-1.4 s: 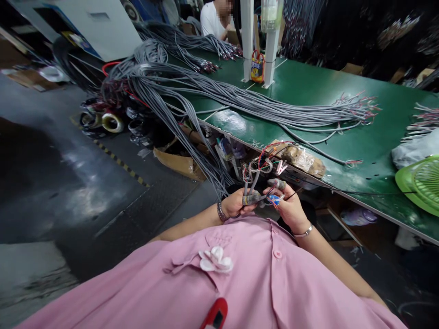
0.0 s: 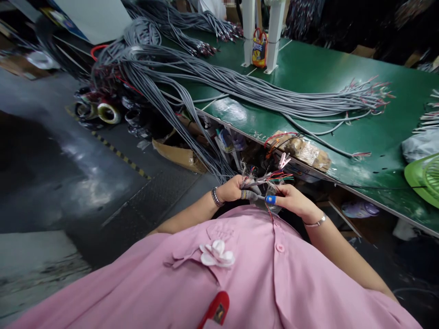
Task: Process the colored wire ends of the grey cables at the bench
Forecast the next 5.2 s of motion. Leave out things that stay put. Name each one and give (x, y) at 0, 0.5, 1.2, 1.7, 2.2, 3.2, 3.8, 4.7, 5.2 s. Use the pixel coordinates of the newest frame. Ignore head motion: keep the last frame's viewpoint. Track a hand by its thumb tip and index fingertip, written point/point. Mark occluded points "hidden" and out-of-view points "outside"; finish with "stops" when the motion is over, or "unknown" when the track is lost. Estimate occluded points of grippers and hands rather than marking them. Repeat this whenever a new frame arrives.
bunch of grey cables with colored wire ends: (251, 184) (250, 184) (245, 177) (244, 174) (234, 168) (237, 173) (236, 171) (242, 166) (260, 155)
left hand: (257, 201)/(259, 197) (255, 204)/(257, 200) (254, 188)/(256, 190) (257, 181)/(256, 186) (246, 176)/(244, 181) (246, 187)/(245, 190) (240, 182)/(240, 189) (248, 182)/(250, 185) (268, 166)/(267, 168)
right hand: (268, 199)/(270, 203) (272, 184)/(272, 185) (278, 196)/(275, 183) (261, 201)/(264, 206) (248, 197)/(245, 196) (260, 185)/(261, 192) (257, 189)/(250, 177) (295, 172)/(291, 175) (292, 154)/(284, 166)

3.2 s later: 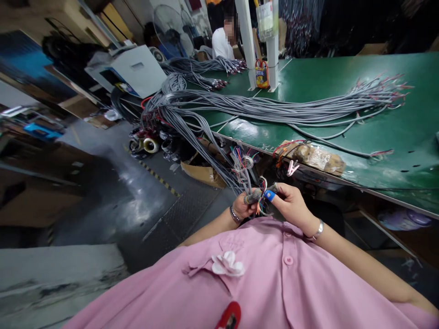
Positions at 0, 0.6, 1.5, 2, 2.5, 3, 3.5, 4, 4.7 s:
bunch of grey cables with colored wire ends: (247, 183) (246, 181) (252, 177) (268, 165) (272, 165) (275, 167) (268, 176) (256, 183) (258, 191)
left hand: (256, 195)/(257, 199) (251, 191)/(252, 199) (258, 191)/(261, 194) (275, 174)/(276, 177) (280, 174)/(280, 179) (281, 177)/(279, 183) (274, 186)/(275, 191) (266, 191)/(268, 199) (269, 201)/(268, 208)
right hand: (268, 192)/(270, 199) (264, 196)/(257, 185) (305, 178)/(301, 181) (299, 161)/(293, 173) (296, 158)/(294, 171) (298, 158)/(295, 172) (307, 170)/(297, 180) (298, 189)/(289, 183) (277, 204)/(276, 203)

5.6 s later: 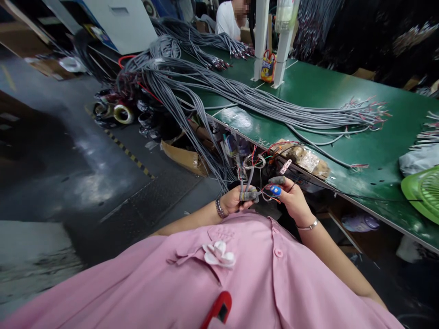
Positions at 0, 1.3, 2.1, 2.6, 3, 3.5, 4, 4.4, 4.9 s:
bunch of grey cables with colored wire ends: (246, 183) (235, 176) (249, 186) (254, 173) (264, 162) (268, 167) (267, 169) (258, 186) (254, 185)
left hand: (254, 195)/(254, 199) (248, 185)/(249, 188) (257, 198)/(258, 208) (262, 183)/(262, 181) (273, 171)/(274, 171) (275, 178)/(275, 179) (275, 179)/(275, 182) (267, 191)/(265, 195) (262, 195)/(259, 197)
right hand: (272, 190)/(272, 183) (273, 202)/(268, 196) (269, 202)/(263, 203) (298, 171)/(290, 181) (292, 158)/(286, 168) (293, 158)/(290, 170) (296, 162)/(288, 171) (299, 170)/(288, 175) (277, 186)/(277, 196)

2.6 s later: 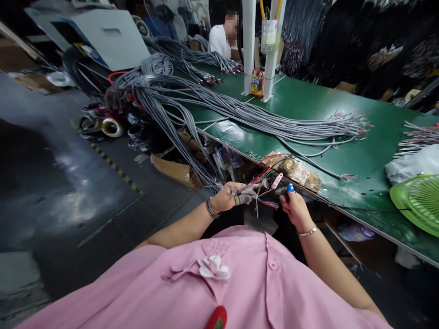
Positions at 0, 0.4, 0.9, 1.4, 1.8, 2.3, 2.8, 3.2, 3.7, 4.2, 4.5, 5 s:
bunch of grey cables with colored wire ends: (244, 191) (254, 177) (259, 182) (258, 183) (249, 203) (245, 203) (248, 187) (256, 180) (257, 185) (242, 198) (244, 199) (245, 189)
left hand: (252, 201)/(253, 199) (264, 187)/(265, 186) (266, 193)/(267, 193) (266, 195)/(267, 197) (257, 209)/(257, 212) (253, 213)/(251, 215) (258, 197)/(259, 196) (267, 188)/(267, 189) (265, 195)/(266, 196) (251, 211)/(252, 208) (253, 213)/(253, 205) (254, 201)/(254, 205)
right hand: (289, 185)/(282, 195) (282, 173)/(278, 182) (283, 172)/(281, 184) (287, 176)/(280, 185) (290, 183)/(279, 189) (268, 203)/(269, 213) (289, 182)/(282, 192) (284, 171)/(279, 183) (289, 175)/(279, 184) (273, 204)/(271, 202) (268, 213)/(269, 212) (276, 208)/(274, 198)

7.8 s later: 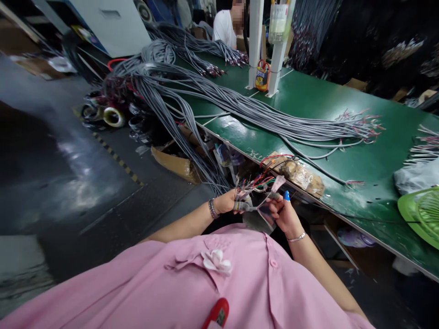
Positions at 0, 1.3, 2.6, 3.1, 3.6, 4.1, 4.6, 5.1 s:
bunch of grey cables with colored wire ends: (242, 196) (240, 214) (255, 183) (257, 184) (259, 189) (254, 195) (241, 209) (244, 213)
left hand: (250, 210)/(249, 211) (250, 228)/(250, 227) (263, 189)/(265, 186) (266, 191)/(268, 187) (266, 197)/(267, 193) (262, 204)/(263, 201) (249, 217)/(252, 213) (249, 221)/(253, 214)
right hand: (286, 192)/(271, 198) (260, 218)/(264, 222) (284, 181)/(279, 189) (283, 178)/(278, 185) (283, 175)/(279, 183) (291, 185)/(279, 190) (279, 201)/(277, 209) (272, 211)/(277, 220)

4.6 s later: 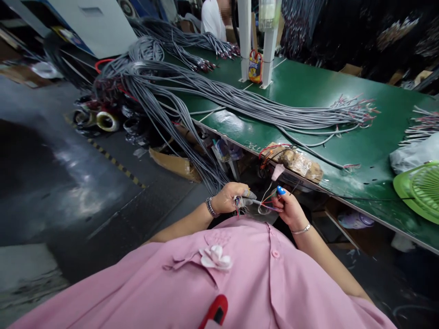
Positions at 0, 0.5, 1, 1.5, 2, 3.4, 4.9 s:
bunch of grey cables with colored wire ends: (244, 199) (246, 202) (242, 191) (240, 195) (239, 202) (255, 180) (247, 187)
left hand: (252, 205)/(254, 202) (252, 209)/(255, 202) (251, 194)/(251, 198) (251, 200)/(251, 203) (247, 209)/(248, 212) (264, 186)/(261, 188) (256, 194)/(259, 193)
right hand: (279, 188)/(278, 196) (273, 198)/(279, 207) (265, 214)/(268, 223) (261, 201)/(263, 190) (277, 192)/(277, 200) (287, 165)/(276, 175) (276, 197)/(270, 203)

